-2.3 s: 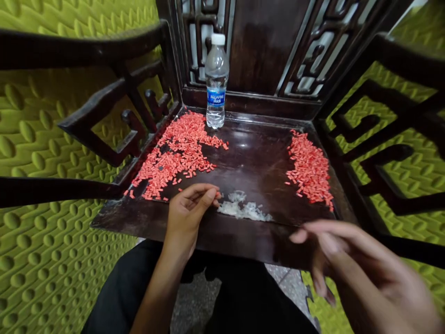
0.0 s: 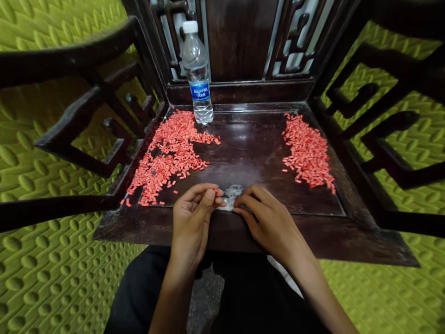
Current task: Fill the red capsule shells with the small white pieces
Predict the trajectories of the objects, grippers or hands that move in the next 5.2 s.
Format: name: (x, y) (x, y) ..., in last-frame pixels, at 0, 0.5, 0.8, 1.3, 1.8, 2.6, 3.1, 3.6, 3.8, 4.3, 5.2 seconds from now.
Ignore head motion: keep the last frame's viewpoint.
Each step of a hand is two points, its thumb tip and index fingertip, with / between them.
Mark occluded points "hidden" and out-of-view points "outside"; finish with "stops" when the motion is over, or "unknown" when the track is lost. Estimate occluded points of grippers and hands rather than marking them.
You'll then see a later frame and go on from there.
red capsule shell: (218, 193) (222, 202) (231, 200) (233, 200) (238, 204) hidden hidden hidden hidden hidden hidden
left hand: (219, 189)/(214, 188) (226, 192)/(219, 189) (231, 196)/(229, 193) (233, 196)/(232, 194) (240, 200)/(238, 198) (252, 169)/(250, 168) (185, 184)/(186, 176) (176, 192)/(176, 192) (189, 190)/(189, 195) (250, 208)/(245, 203) (249, 204)/(250, 204)
right hand: (236, 206)/(232, 208) (238, 206)/(234, 211) (247, 200)/(238, 205) (259, 198)/(249, 200) (252, 201)/(245, 204) (259, 199)/(253, 196) (253, 199)/(250, 196) (252, 199)/(248, 201) (253, 201)/(247, 200) (255, 205)/(248, 199) (255, 206)/(256, 196)

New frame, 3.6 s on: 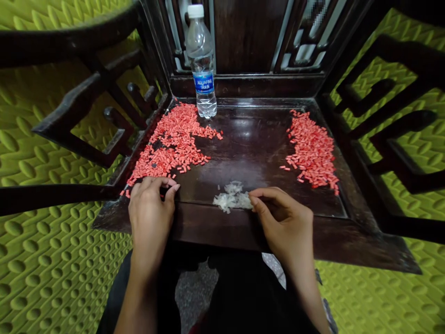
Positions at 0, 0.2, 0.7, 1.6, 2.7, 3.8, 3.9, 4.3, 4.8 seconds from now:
left hand: (177, 185)/(177, 185) (190, 184)/(189, 189) (250, 205)/(245, 199) (250, 201)/(251, 201) (250, 200)/(251, 200) (242, 195)/(242, 193) (243, 195)/(242, 193) (246, 197)/(244, 195) (249, 200)/(245, 197)
right hand: (254, 197)/(249, 198) (254, 198)/(248, 197) (256, 202)/(249, 195) (256, 203)/(257, 193) (252, 204)/(250, 196) (250, 203)/(248, 204) (250, 202)/(248, 204) (252, 203)/(250, 208) (254, 205)/(252, 210)

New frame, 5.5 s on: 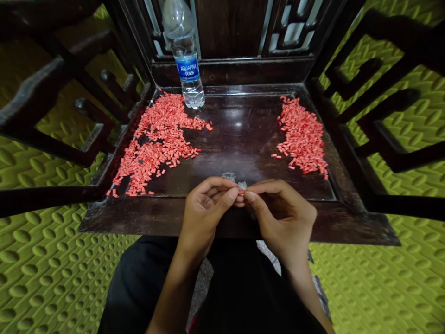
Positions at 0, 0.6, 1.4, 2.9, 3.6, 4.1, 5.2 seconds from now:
red capsule shell: (241, 193) (242, 194) (239, 193) (238, 192) (238, 191) (239, 191) (287, 170)
left hand: (242, 191)/(236, 189) (243, 193)/(237, 191) (241, 191)/(236, 191) (241, 191)/(233, 192) (239, 188)/(232, 190) (239, 189)/(232, 191) (177, 192)/(173, 184)
right hand: (247, 193)/(246, 197) (247, 192)/(245, 197) (247, 193)/(245, 196) (242, 192)/(236, 197) (243, 191)/(239, 195) (242, 192)/(237, 197) (290, 174)/(287, 173)

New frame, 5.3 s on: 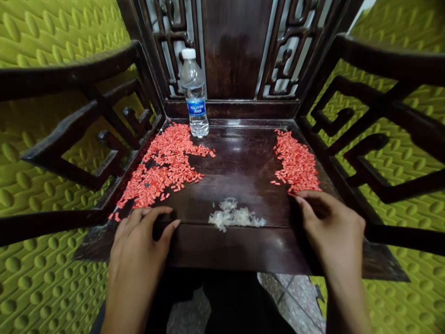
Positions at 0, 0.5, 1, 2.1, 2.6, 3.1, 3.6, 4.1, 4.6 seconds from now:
red capsule shell: hidden hidden hidden hidden (231, 214) (234, 215) (234, 217) (247, 226) (245, 228)
left hand: (173, 218)/(169, 211) (179, 206)/(176, 196) (177, 208)/(183, 206) (223, 213)/(225, 211) (230, 215)/(232, 212) (233, 218)/(236, 216) (235, 220)/(236, 219) (244, 227)/(248, 229) (242, 229)/(246, 231)
right hand: (296, 198)/(293, 196) (288, 202)/(282, 188) (259, 228)/(252, 225) (247, 222)/(240, 225) (253, 219)/(243, 218) (254, 218)/(248, 215) (254, 218)/(249, 222) (253, 224)/(250, 230) (251, 226)/(248, 233)

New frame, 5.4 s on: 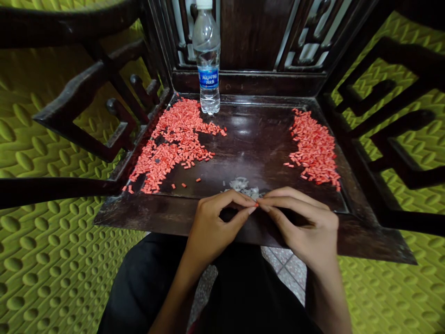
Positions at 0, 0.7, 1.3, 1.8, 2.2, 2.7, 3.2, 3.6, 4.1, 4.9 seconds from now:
left hand: (254, 207)/(256, 210) (256, 210)/(258, 211) (257, 210)/(257, 210) (258, 213)/(260, 213) (257, 210)/(258, 210) (258, 209)/(258, 211) (257, 212)/(256, 215) (256, 211)/(254, 218) (262, 206)/(261, 216) (261, 207)/(262, 222)
right hand: (266, 205)/(256, 205) (268, 207)/(256, 207) (268, 211)/(260, 215) (262, 209)/(262, 216) (264, 208)/(262, 214) (264, 207)/(263, 213) (261, 212)/(261, 217) (261, 211)/(257, 219) (266, 206)/(262, 210) (262, 212)/(261, 217)

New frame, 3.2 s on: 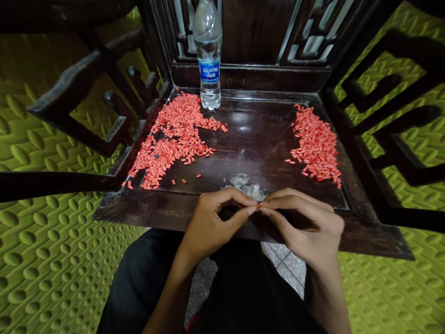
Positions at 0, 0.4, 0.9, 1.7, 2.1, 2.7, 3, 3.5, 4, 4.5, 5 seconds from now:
red capsule shell: (258, 207) (256, 208) (261, 201) (261, 205) (259, 208) (260, 211) (259, 212) (242, 202) (203, 185) (227, 172) (249, 159)
left hand: (258, 208)/(257, 211) (257, 207)/(255, 214) (263, 202)/(262, 212) (262, 203)/(263, 218) (260, 204)/(263, 220) (260, 207)/(262, 223) (259, 208)/(261, 225) (235, 194)/(239, 206) (197, 175)/(204, 183) (210, 175)/(210, 174) (284, 136)/(285, 139)
right hand: (262, 208)/(262, 213) (262, 207)/(258, 215) (267, 202)/(263, 206) (263, 208)/(262, 213) (261, 210)/(262, 216) (261, 214)/(263, 219) (259, 215)/(263, 221) (272, 194)/(270, 200) (267, 190)/(262, 192) stops

